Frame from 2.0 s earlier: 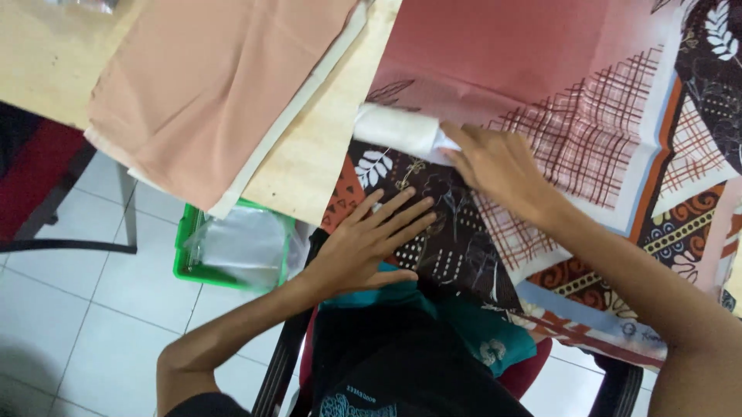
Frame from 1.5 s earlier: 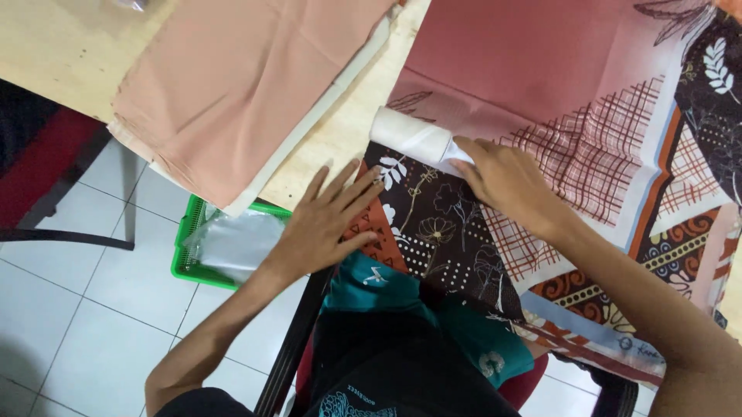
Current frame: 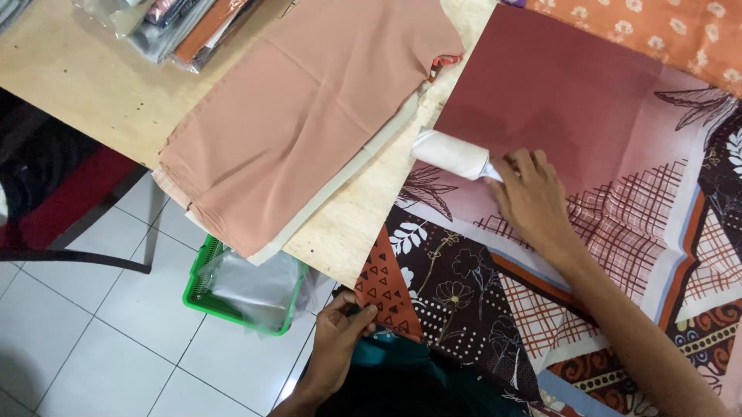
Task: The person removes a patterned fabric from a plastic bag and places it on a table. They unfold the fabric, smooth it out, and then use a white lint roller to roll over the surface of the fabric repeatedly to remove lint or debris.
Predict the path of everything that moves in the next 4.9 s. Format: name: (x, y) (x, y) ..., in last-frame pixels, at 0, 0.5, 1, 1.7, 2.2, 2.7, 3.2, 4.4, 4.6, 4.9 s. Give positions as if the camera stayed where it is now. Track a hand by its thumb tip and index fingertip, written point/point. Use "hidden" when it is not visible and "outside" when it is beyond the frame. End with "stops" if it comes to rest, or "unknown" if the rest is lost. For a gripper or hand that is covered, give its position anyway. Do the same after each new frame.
white lint roller: (457, 156) (443, 188) (416, 251) (430, 279) (447, 269) (444, 250) (485, 237) (455, 254) (415, 324) (494, 246)
left hand: (374, 307)/(362, 308) (341, 274)/(323, 280) (481, 149)/(496, 123) (480, 168)/(501, 133) (504, 178)/(522, 133) (501, 187)/(521, 135) (511, 194)/(522, 142) (507, 188)/(522, 135) stops
right hand: (488, 179)/(494, 162) (479, 210)/(478, 190) (462, 280)/(453, 258) (471, 312)/(470, 287) (493, 304)/(488, 277) (480, 292)/(481, 267) (509, 305)/(515, 272) (494, 298)/(494, 271) (467, 358)/(462, 334) (526, 303)/(528, 277)

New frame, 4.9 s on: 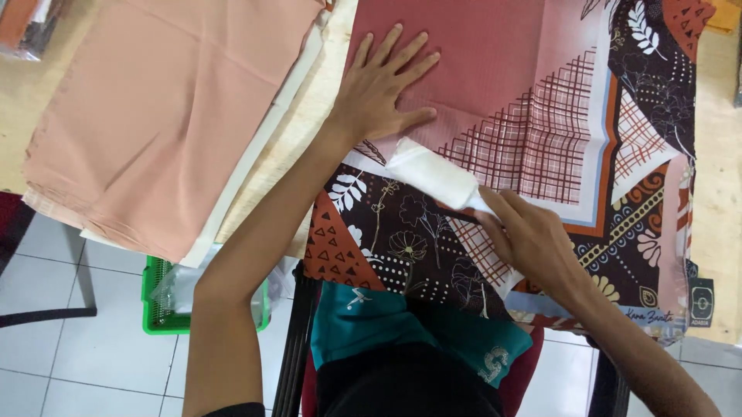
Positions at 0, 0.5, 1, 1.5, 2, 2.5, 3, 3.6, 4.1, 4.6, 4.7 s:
white lint roller: (438, 178) (429, 233) (406, 213) (421, 97) (384, 107) (374, 169) (377, 78) (391, 58) (475, 157) (466, 216) (495, 219)
left hand: (438, 117)/(440, 51) (436, 91)/(433, 24) (432, 333)/(476, 289) (428, 334)/(473, 283) (421, 332)/(474, 284) (424, 305)/(449, 250) (418, 299)/(441, 239) (419, 303)/(440, 243) (397, 159)/(422, 129) (443, 165)/(452, 99) (442, 167)/(450, 99)
right hand: (480, 225)/(477, 200) (483, 258)/(472, 240) (458, 228)/(451, 202) (461, 129)/(455, 100) (421, 129)/(417, 104) (423, 178)/(410, 157) (416, 105)/(416, 82) (424, 100)/(427, 81) (490, 228)/(501, 204) (460, 274)/(467, 262) (489, 278)/(493, 269)

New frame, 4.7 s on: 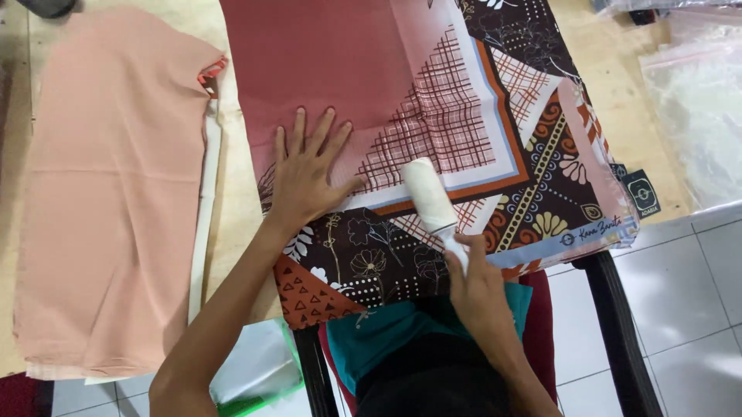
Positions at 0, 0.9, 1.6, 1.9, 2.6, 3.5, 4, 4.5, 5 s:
white lint roller: (432, 203) (533, 152) (468, 134) (508, 131) (559, 123) (577, 109) (626, 79) (609, 161) (668, 170)
left hand: (367, 181)/(349, 122) (421, 177)/(431, 87) (407, 189)/(414, 93) (405, 190)/(415, 93) (406, 191)/(415, 95) (404, 189)/(413, 95) stops
right hand: (448, 256)/(451, 246) (517, 203)/(544, 189) (477, 184)/(487, 166) (504, 186)/(521, 172) (550, 176)/(566, 156) (583, 154)/(583, 149) (597, 141)/(600, 116) (602, 213)/(618, 194) (626, 220)/(647, 209)

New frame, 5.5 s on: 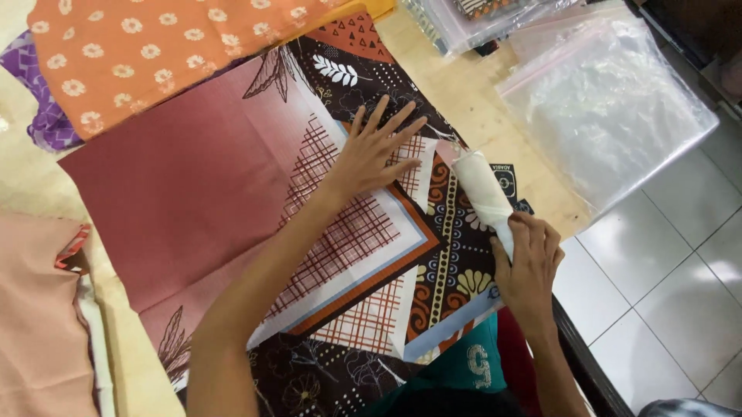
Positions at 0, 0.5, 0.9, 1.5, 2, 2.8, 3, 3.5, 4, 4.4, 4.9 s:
white lint roller: (485, 195) (489, 196) (445, 200) (459, 206) (431, 194) (453, 172) (487, 149) (472, 157) (411, 224) (378, 232) (458, 175)
left hand: (425, 166)/(426, 123) (444, 158)/(452, 114) (432, 142)/(452, 116) (431, 142)/(452, 115) (401, 127)/(415, 98) (408, 201)/(403, 137) (408, 203)/(404, 137) (408, 202)/(403, 137) (355, 136)/(356, 106) (344, 272)/(325, 193) (348, 277)/(327, 196)
right hand: (494, 240)/(506, 228) (496, 249)/(511, 229) (467, 246)/(476, 229) (485, 248)/(494, 230) (460, 244)/(464, 221) (472, 217)/(474, 199) (501, 197)/(508, 177) (490, 208)/(494, 187) (439, 281)/(445, 260) (413, 278)/(411, 256) (461, 239)/(468, 219)

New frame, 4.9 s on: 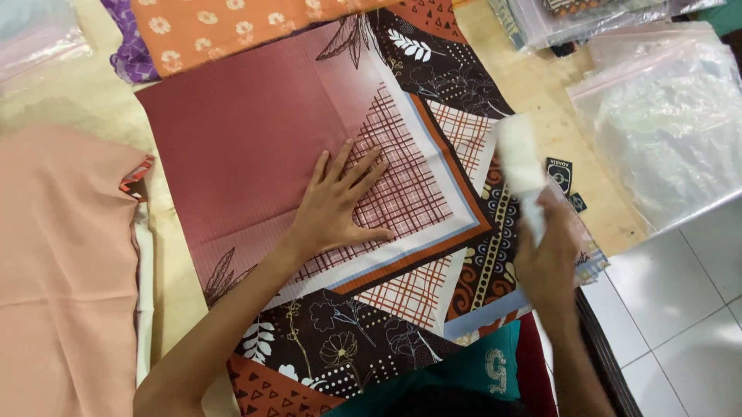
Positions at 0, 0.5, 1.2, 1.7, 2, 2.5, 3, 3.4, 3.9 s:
white lint roller: (523, 162) (460, 178) (476, 208) (505, 182) (547, 162) (529, 188) (544, 176) (594, 165) (539, 154)
left hand: (397, 244)/(389, 162) (397, 245)/(390, 162) (407, 267)/(399, 165) (407, 281)/(405, 181) (408, 284)/(404, 184) (405, 280)/(402, 181) (405, 282)/(404, 182) (405, 284)/(403, 183) (409, 288)/(405, 187)
right hand: (515, 226)/(526, 207) (484, 231)/(482, 213) (499, 264)/(505, 243) (524, 234)/(528, 212) (553, 208)/(564, 196) (536, 248)/(548, 224) (556, 218)/(566, 205) (583, 219)/(599, 205) (547, 201)/(558, 185)

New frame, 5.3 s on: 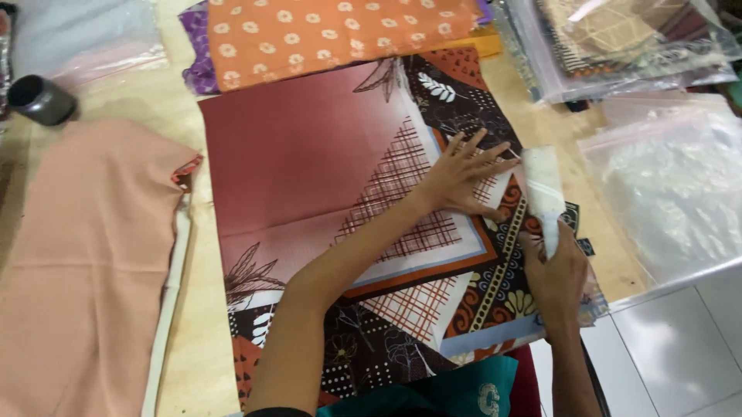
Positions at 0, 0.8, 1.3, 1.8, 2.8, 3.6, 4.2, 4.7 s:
white lint roller: (544, 189) (401, 242) (480, 213) (507, 209) (558, 208) (359, 248) (418, 219) (474, 223)
left hand: (502, 224)/(519, 159) (394, 274)/(386, 186) (398, 279)/(388, 187) (398, 281)/(389, 186) (395, 276)/(388, 183) (341, 278)/(325, 196) (342, 283)/(324, 195) (339, 276)/(320, 193)
right hand: (515, 234)/(549, 220) (419, 297)/(419, 270) (490, 265)/(497, 247) (499, 264)/(522, 242) (553, 255)/(564, 241) (379, 301)/(377, 273) (428, 274)/(432, 248) (474, 276)/(491, 249)

